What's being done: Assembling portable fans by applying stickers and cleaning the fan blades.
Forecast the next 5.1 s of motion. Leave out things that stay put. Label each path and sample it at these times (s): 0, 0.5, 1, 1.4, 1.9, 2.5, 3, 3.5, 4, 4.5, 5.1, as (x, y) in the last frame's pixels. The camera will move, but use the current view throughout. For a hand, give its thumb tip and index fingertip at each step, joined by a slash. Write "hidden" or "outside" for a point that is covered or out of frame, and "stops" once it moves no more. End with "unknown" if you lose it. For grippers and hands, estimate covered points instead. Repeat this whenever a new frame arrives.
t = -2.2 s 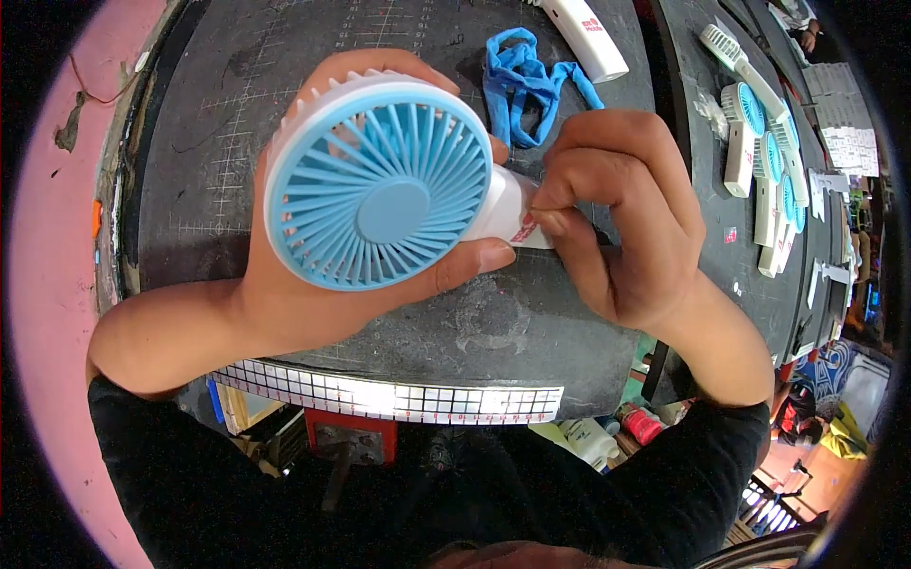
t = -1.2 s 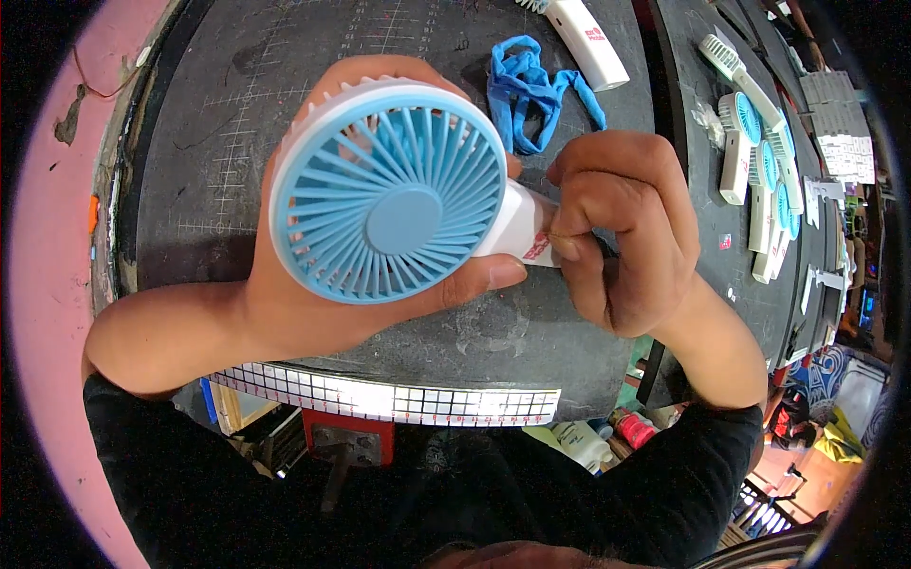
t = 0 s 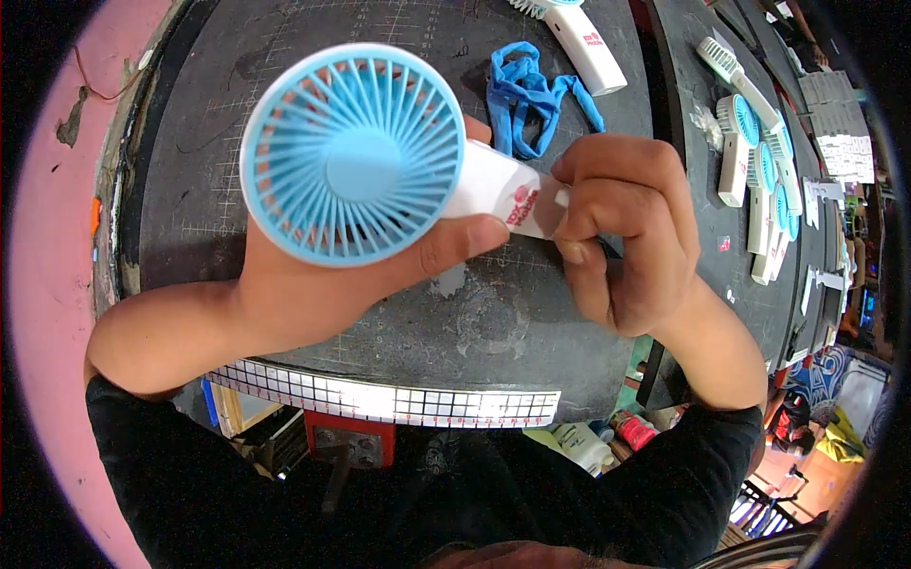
white and blue handheld fan: (391, 168) (393, 198) (398, 196) (389, 196) (386, 186) (384, 178) (376, 162) (382, 135) (385, 80) (405, 92) (404, 80)
clear sticker transfer film: (547, 208) (546, 211) (545, 214) (545, 217) (548, 210) (551, 197) (547, 193) (545, 181) (633, 92) (698, 116) (698, 111)
left hand: (469, 267)/(432, 81) (472, 266)/(436, 83) (474, 273)/(434, 93) (472, 270)/(423, 82) (469, 265)/(423, 71) (476, 270)/(421, 65) (477, 270)/(434, 67) (473, 218)/(424, 66) (414, 94)/(409, 59) (443, 123)/(436, 72) (435, 114)/(444, 70)
right hand: (566, 212)/(572, 209) (546, 235)/(557, 200) (557, 229)/(562, 209) (554, 230)/(568, 214) (541, 235)/(554, 200) (539, 236)/(556, 201) (534, 241)/(554, 199) (542, 230)/(561, 197) (649, 124)/(675, 112) (716, 104)/(712, 107) (704, 106)/(708, 95)

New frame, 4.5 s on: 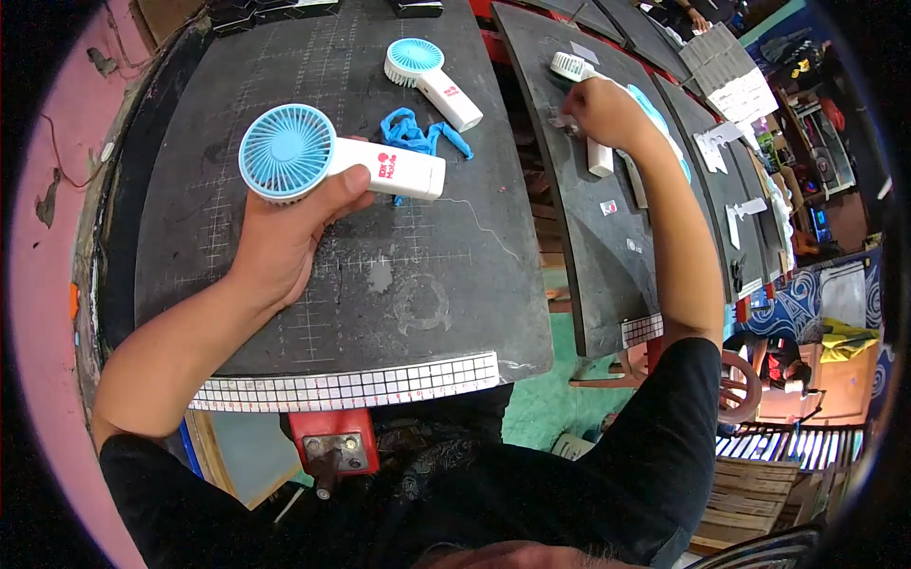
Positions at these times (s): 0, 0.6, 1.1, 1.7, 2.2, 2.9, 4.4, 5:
white and blue handheld fan: (330, 158) (329, 151) (294, 135) (309, 147) (325, 147) (331, 149) (344, 138) (329, 148)
blue cloth strip: (414, 135) (414, 135) (414, 135) (435, 152) (402, 191) (413, 186) (437, 182) (413, 193)
left hand: (355, 171)/(347, 143) (350, 167)/(352, 140) (317, 140)/(318, 123) (329, 158)/(333, 131) (351, 176)/(349, 143) (359, 168)/(353, 142) (368, 151)/(357, 120) (359, 167)/(354, 145)
right hand: (574, 105)/(574, 110) (565, 111)/(568, 101) (461, 112)/(465, 85) (436, 147)/(437, 126) (411, 192)/(400, 180) (410, 182)/(403, 168) (419, 158)/(415, 142) (408, 192)/(400, 181)

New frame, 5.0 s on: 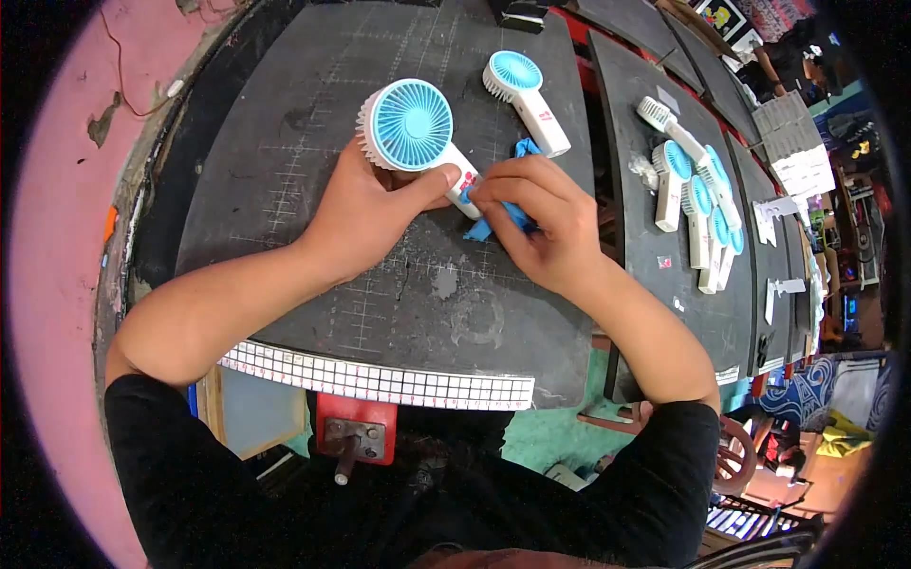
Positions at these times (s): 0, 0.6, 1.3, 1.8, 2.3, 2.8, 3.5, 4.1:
white and blue handheld fan: (420, 142) (419, 139) (390, 119) (448, 161) (461, 245) (456, 256) (464, 267) (460, 276)
left hand: (447, 170)/(445, 145) (446, 171)/(440, 139) (408, 133)/(403, 90) (448, 185)/(406, 76) (451, 319)/(447, 140) (460, 339)/(473, 181) (475, 340)/(482, 202) (474, 338)/(479, 158)
right hand: (490, 205)/(486, 194) (486, 205)/(484, 191) (533, 142)/(531, 98) (505, 208)/(499, 152) (502, 289)/(527, 223) (501, 296)/(512, 244) (524, 278)/(529, 263) (514, 266)/(511, 242)

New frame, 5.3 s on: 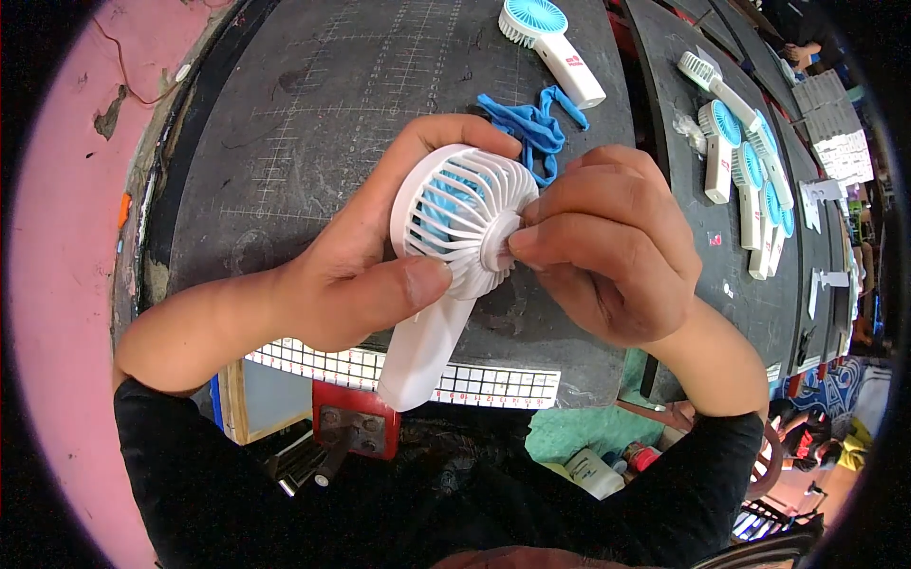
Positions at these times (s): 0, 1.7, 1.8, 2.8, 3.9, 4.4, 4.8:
white and blue handheld fan: (451, 259) (426, 250) (426, 249) (381, 173) (409, 177) (407, 189) (403, 173)
clear sticker transfer film: (511, 239) (507, 228) (507, 228) hidden (679, 127) (683, 134) hidden
left hand: (465, 279)/(485, 136) (390, 233)/(484, 125) (388, 230)/(483, 122) (342, 100)/(429, 67) (377, 119)/(467, 89) (376, 125)/(476, 94) (374, 117)/(470, 85)
right hand: (524, 246)/(531, 233) (515, 253)/(519, 235) (517, 257)/(522, 234) (636, 117)/(638, 99) (690, 132)/(700, 119) (689, 131)/(693, 121) (692, 123)/(692, 121)

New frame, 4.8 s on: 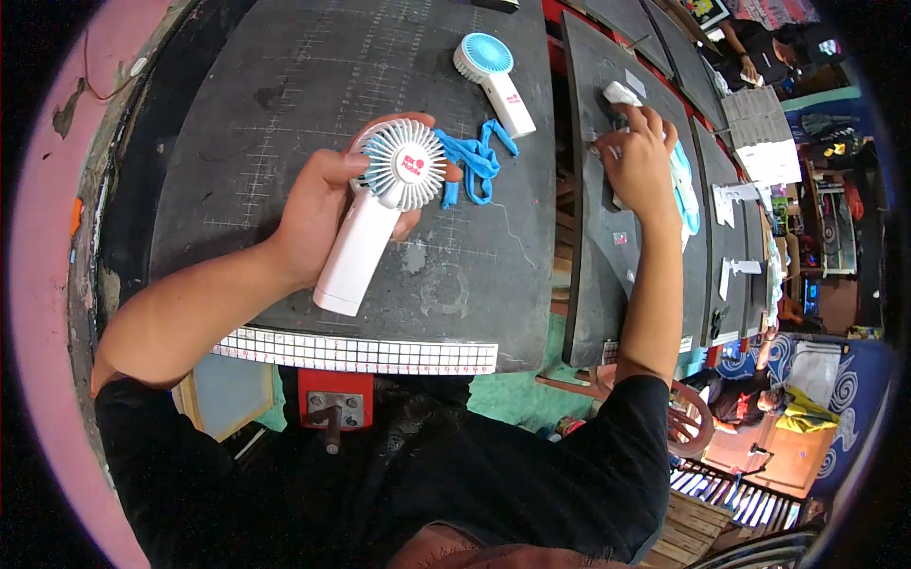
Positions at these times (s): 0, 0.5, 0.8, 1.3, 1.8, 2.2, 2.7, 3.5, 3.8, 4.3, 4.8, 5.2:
white and blue handheld fan: (382, 199) (383, 193) (391, 198) (396, 220) (397, 219) (397, 222) (393, 222) (399, 228) (399, 231) (402, 228) (399, 228) (396, 211)
blue cloth strip: (474, 159) (460, 171) (470, 189) (453, 213) (467, 209) (453, 207) (448, 212) (446, 213) (438, 219) (450, 231) (452, 225) (489, 175)
left hand: (365, 155)/(435, 128) (372, 122)/(417, 114) (379, 134)/(414, 118) (413, 163)/(424, 146) (411, 161)/(426, 144) (413, 164)/(433, 149) (413, 163)/(432, 148) (425, 170)/(436, 151) (432, 185)/(439, 158) (424, 168)/(436, 151) (424, 174)/(443, 158) (405, 152)/(430, 132)
right hand: (608, 146)/(609, 144) (468, 184)/(454, 159) (479, 202)/(480, 176) (460, 220)/(454, 200) (467, 216)/(459, 189) (464, 213)/(456, 190) (458, 220)/(452, 199) (463, 222)/(453, 200) (457, 223)/(450, 202) (458, 229)/(456, 211) (460, 221)/(459, 201) (498, 163)/(504, 146)

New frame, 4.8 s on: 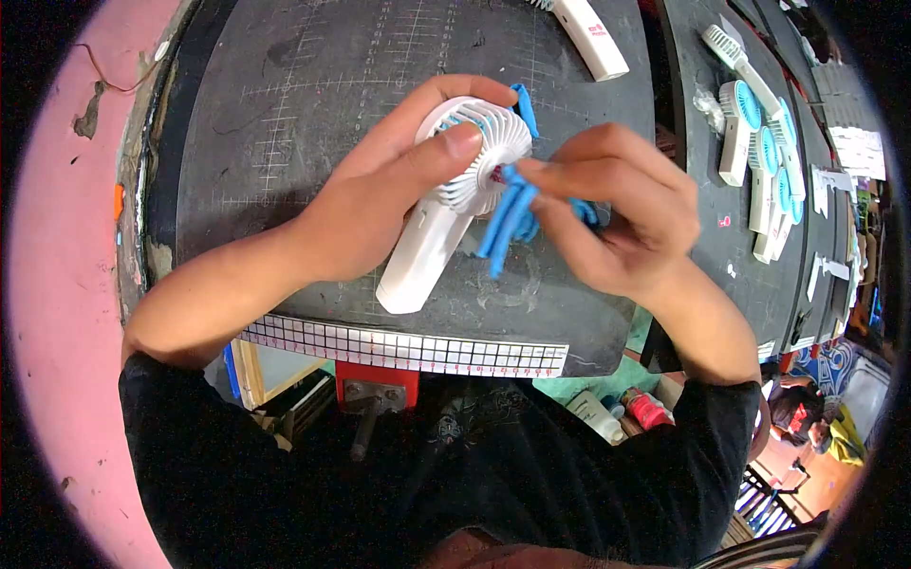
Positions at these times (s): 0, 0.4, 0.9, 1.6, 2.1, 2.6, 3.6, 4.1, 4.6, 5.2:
white and blue handheld fan: (450, 196) (447, 175) (417, 164) (852, 194) (801, 182) (796, 177) (807, 189) stops
white and blue handheld fan: (584, 31) (584, 31) (584, 31) (584, 31) (584, 31) (584, 31) (535, 33) (474, 86) (447, 67) (453, 59)
blue cloth strip: (517, 199) (571, 129) (587, 144) stops
left hand: (475, 127)/(507, 103) (442, 97)/(487, 69) (393, 131)/(387, 56) unknown
right hand: (530, 191)/(527, 165) (583, 112)/(591, 88) (484, 253)/(474, 121) (836, 187)/(837, 192) (794, 187)/(794, 184) (812, 203)/(812, 202) (554, 118)/(595, 47) (551, 146)/(580, 88) (541, 137)/(563, 89) (531, 138)/(555, 90)

